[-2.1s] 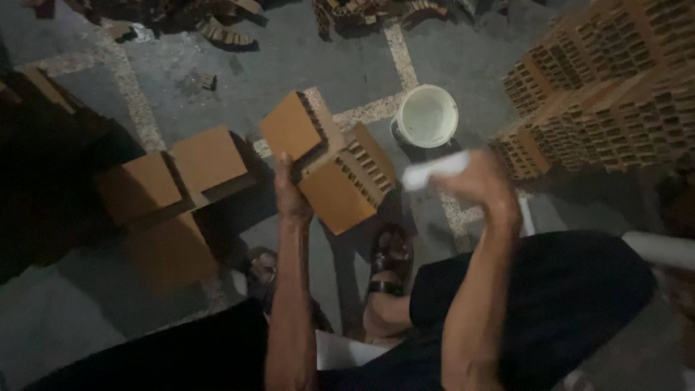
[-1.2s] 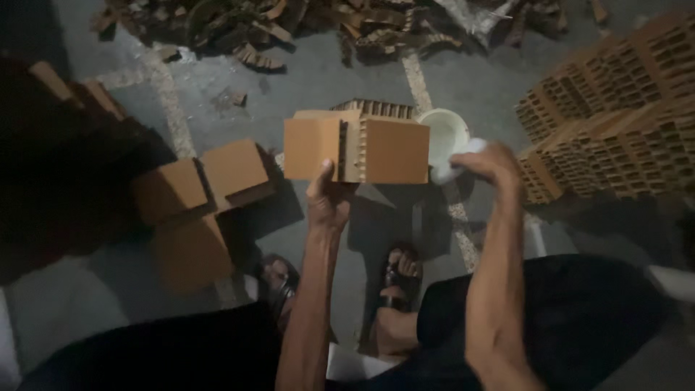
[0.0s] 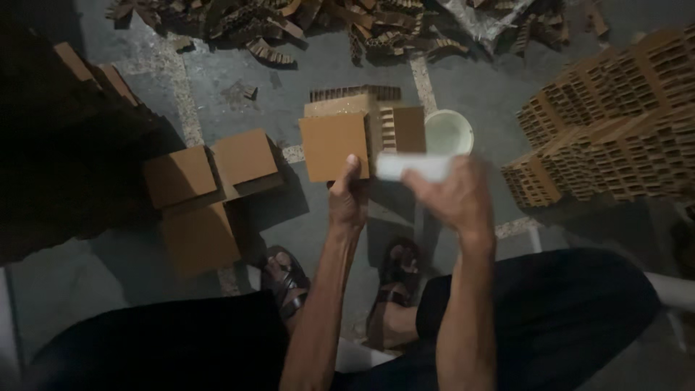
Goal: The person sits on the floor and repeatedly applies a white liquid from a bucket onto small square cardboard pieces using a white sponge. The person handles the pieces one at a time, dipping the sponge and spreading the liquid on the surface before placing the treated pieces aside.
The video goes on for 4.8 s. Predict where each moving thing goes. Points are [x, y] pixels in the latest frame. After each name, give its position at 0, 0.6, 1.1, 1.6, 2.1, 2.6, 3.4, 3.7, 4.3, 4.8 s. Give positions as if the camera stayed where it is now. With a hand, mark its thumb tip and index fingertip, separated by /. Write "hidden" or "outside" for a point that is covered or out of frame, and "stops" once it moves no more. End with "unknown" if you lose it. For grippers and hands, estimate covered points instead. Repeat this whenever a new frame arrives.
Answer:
white foam sponge: [416, 166] [423, 159] [415, 183] [459, 131] [471, 116] [396, 192] [367, 167] [373, 192] [369, 165] [378, 204]
three-square honeycomb cardboard piece: [362, 134] [350, 126] [346, 128] [361, 165] [362, 163] [365, 167] [360, 163] [362, 164] [359, 161] [365, 166]
left hand: [350, 158]/[356, 143] [344, 149]/[355, 136] [345, 150]/[356, 136] [330, 181]/[290, 183] [320, 189]/[307, 189] [342, 202]/[322, 204] [343, 198]/[329, 199] stops
right hand: [408, 177]/[425, 175] [414, 173]/[435, 170] [412, 192]/[426, 186] [450, 139]/[470, 137] [461, 124]/[476, 123] [391, 199]/[405, 197] [361, 165]/[371, 167] [366, 193]/[377, 188] [361, 168]/[376, 170] [372, 207]/[381, 194]

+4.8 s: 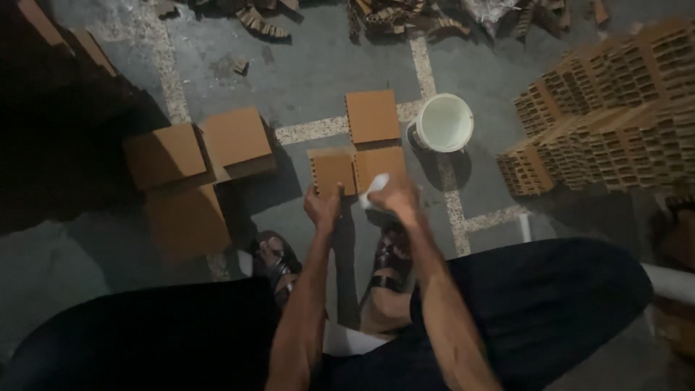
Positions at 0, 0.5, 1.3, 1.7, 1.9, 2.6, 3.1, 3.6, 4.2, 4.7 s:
white foam sponge: [376, 189] [451, 107] [412, 147] [370, 156] [369, 139] [365, 135] [391, 148] [374, 158] [357, 124] [370, 159]
three-square honeycomb cardboard piece: [362, 149] [372, 166] [365, 163] [353, 162] [352, 161] [349, 161] [335, 137] stops
left hand: [339, 184]/[324, 183] [333, 196]/[315, 193] [340, 192]/[321, 192] [341, 194]/[323, 193] [342, 194]/[324, 192] [341, 193]/[323, 192] [303, 132]/[300, 121] [306, 125]/[304, 108] [307, 133]/[306, 115] [307, 126]/[307, 112]
right hand: [370, 192]/[379, 178] [438, 116]/[455, 116] [409, 152]/[421, 149] [364, 157]/[376, 159] [364, 138]/[373, 138] [361, 139]/[370, 122] [381, 151]/[401, 144] [367, 160]/[372, 149] [351, 124]/[361, 125] [364, 156]/[367, 137]

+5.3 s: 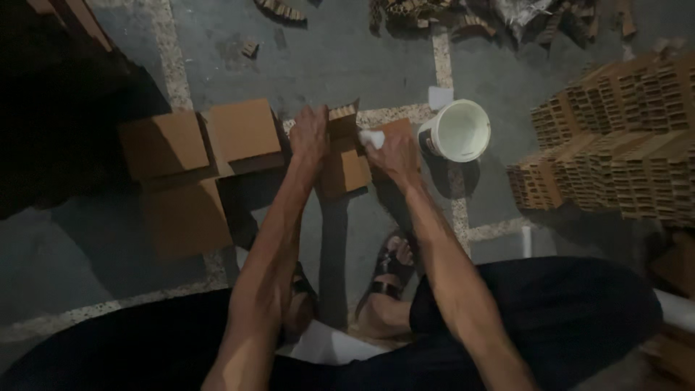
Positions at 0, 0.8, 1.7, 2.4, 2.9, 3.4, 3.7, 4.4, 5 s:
white foam sponge: [372, 139] [385, 160] [442, 156] [457, 133] [482, 133] [466, 149] [407, 165] [412, 111] [427, 144]
three-square honeycomb cardboard piece: [358, 152] [363, 152] [389, 94] [437, 87] stops
three-square honeycomb cardboard piece: [199, 171] [199, 171] [199, 171] [201, 164] [257, 139] [324, 120] [325, 122] [358, 146] [363, 142]
left hand: [319, 133]/[320, 116] [317, 134]/[317, 120] [335, 114]/[315, 107] [237, 151]/[217, 105] [257, 116]/[216, 80] [271, 86]/[247, 61] [274, 82]/[247, 52] [316, 97]/[304, 66] [314, 96]/[308, 69]
right hand: [366, 141]/[384, 141] [378, 160]/[387, 146] [436, 157]/[448, 156] [446, 137]/[466, 130] [483, 135]/[482, 140] [470, 155]/[467, 147] [401, 176]/[418, 162] [405, 118]/[416, 110] [419, 150]/[431, 151]

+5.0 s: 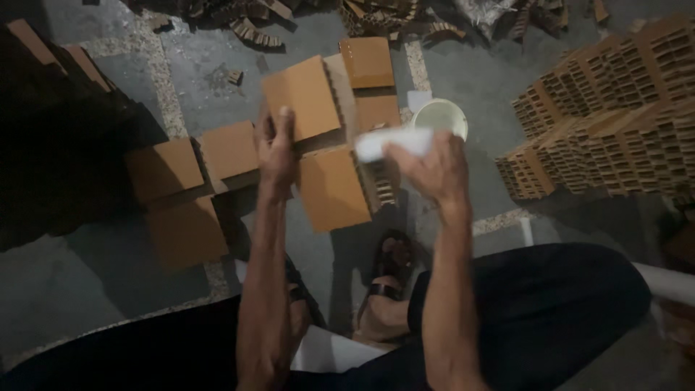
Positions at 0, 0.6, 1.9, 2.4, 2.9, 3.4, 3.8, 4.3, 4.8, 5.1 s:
white foam sponge: [395, 142] [399, 157] [475, 113] [463, 112] [468, 134] [409, 128] [411, 129] [426, 96] [440, 104] [427, 154]
three-square honeycomb cardboard piece: [326, 146] [314, 137] [333, 148] [340, 158] [345, 162] [349, 167] [352, 165] [357, 168] [357, 171] [352, 170]
left hand: [284, 109]/[279, 86] [273, 107]/[279, 95] [289, 111]/[288, 95] [311, 124]/[309, 119] [323, 122]/[312, 105] [337, 129]/[325, 111] [335, 126]/[327, 107] [347, 128]/[341, 108] [343, 130]/[346, 114] [338, 128]/[340, 110]
right hand: [387, 149]/[402, 149] [394, 163]/[406, 151] [466, 112]/[476, 112] [455, 117]/[465, 121] [465, 135]/[467, 142] [400, 126]/[414, 120] [401, 139]/[416, 133] [415, 96]/[427, 95] [432, 108]/[439, 105] [424, 156]/[429, 150]

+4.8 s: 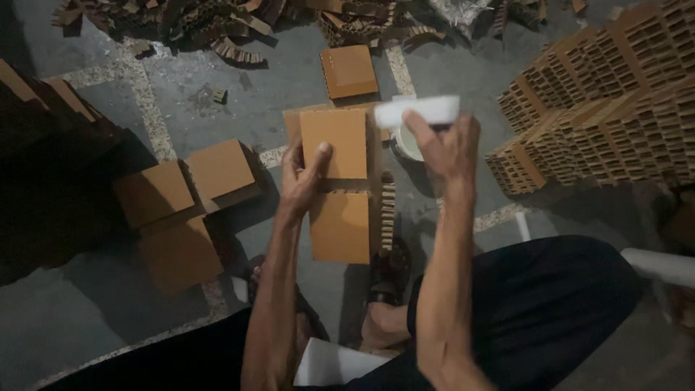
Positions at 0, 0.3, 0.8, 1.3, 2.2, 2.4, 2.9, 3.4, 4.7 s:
white foam sponge: [417, 112] [409, 161] [408, 149] [411, 136] [460, 153] [448, 122] [452, 110] [454, 124] [423, 125]
three-square honeycomb cardboard piece: [342, 184] [337, 184] [338, 186] [338, 183] [276, 136] [270, 139] [267, 132] [311, 126] [341, 130]
left hand: [324, 145]/[327, 128] [319, 143]/[320, 126] [324, 147]/[322, 128] [325, 147]/[324, 129] [209, 125]/[233, 107] [198, 140]/[222, 118] [208, 150]/[223, 130] [292, 157]/[292, 143] [321, 167]/[323, 145]
right hand: [408, 117]/[417, 112] [406, 165]/[411, 158] [404, 159]/[413, 143] [402, 145]/[415, 138] [451, 159]/[467, 155] [439, 129]/[456, 130] [445, 114]/[457, 113] [451, 127]/[451, 130] [409, 135]/[417, 120]

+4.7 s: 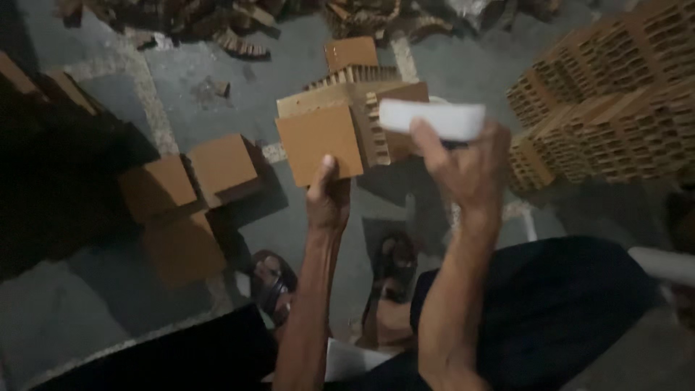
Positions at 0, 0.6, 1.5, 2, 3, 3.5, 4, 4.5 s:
white foam sponge: [432, 119] [413, 161] [471, 139] [431, 118] [423, 152] [361, 209] [360, 229] [354, 204]
three-square honeycomb cardboard piece: [347, 123] [344, 119] [331, 192] [330, 205] [342, 197] [347, 190] stops
left hand: [326, 160]/[329, 138] [316, 155]/[321, 136] [288, 229]/[290, 217] [300, 238]/[269, 244] [317, 230]/[306, 239] [325, 226]/[313, 240] stops
right hand: [418, 130]/[426, 114] [396, 169]/[404, 147] [461, 143]/[484, 138] [422, 127]/[444, 125] [422, 153]/[432, 153] [353, 211]/[362, 201] [353, 226]/[365, 222] [348, 204]/[361, 209]

